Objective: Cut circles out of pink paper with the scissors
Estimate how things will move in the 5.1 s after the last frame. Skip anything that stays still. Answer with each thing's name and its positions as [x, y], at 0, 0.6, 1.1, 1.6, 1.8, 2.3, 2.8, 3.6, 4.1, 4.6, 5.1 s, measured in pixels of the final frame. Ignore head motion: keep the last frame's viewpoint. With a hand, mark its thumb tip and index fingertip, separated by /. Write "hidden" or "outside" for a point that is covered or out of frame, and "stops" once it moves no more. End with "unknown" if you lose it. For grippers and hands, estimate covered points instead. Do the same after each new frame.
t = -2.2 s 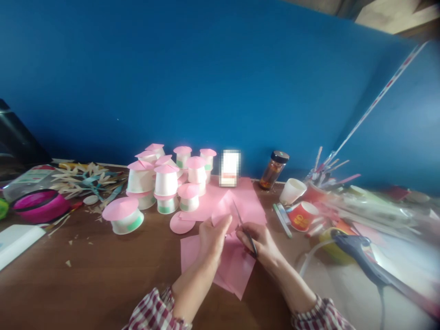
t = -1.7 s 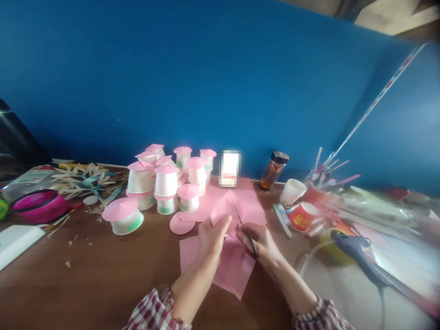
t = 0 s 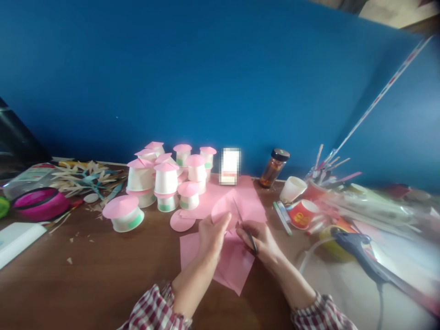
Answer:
right hand: [237, 232]/[240, 237] [236, 233]/[241, 239] [236, 233]/[241, 239] [237, 233]/[242, 239] [236, 234]/[241, 239] [236, 234]/[238, 237] [236, 233]/[239, 238] [236, 233]/[240, 239] [236, 233]/[238, 236] [234, 234]/[233, 230] [234, 233]/[233, 233]

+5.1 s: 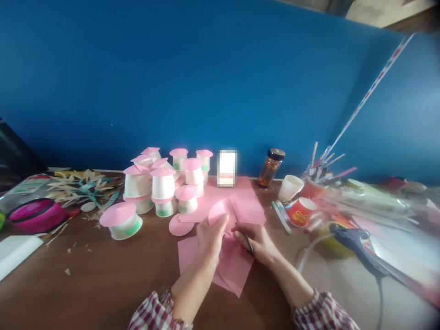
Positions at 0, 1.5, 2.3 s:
black-handled scissors: [243, 230] [260, 213] [248, 217]
pink paper piece (circle): [220, 212] [228, 221] [185, 218]
left hand: [229, 213]/[228, 216] [232, 220]/[229, 221] [192, 223]/[194, 219]
right hand: [233, 235]/[232, 235] [248, 215]/[250, 208] [249, 224]/[247, 222]

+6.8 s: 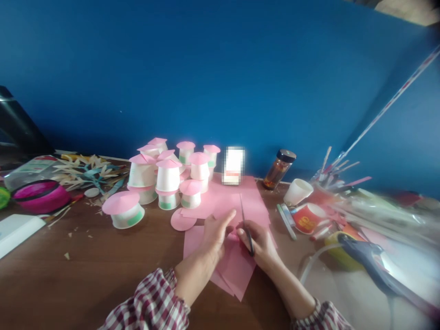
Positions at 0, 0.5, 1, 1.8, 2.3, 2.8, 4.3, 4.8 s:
right hand: [237, 231]/[236, 231] [237, 230]/[237, 235] [238, 231]/[239, 233] [239, 231]/[242, 235] [240, 232]/[241, 235] [239, 231]/[240, 235] [239, 231]/[243, 238] [239, 232]/[241, 234]

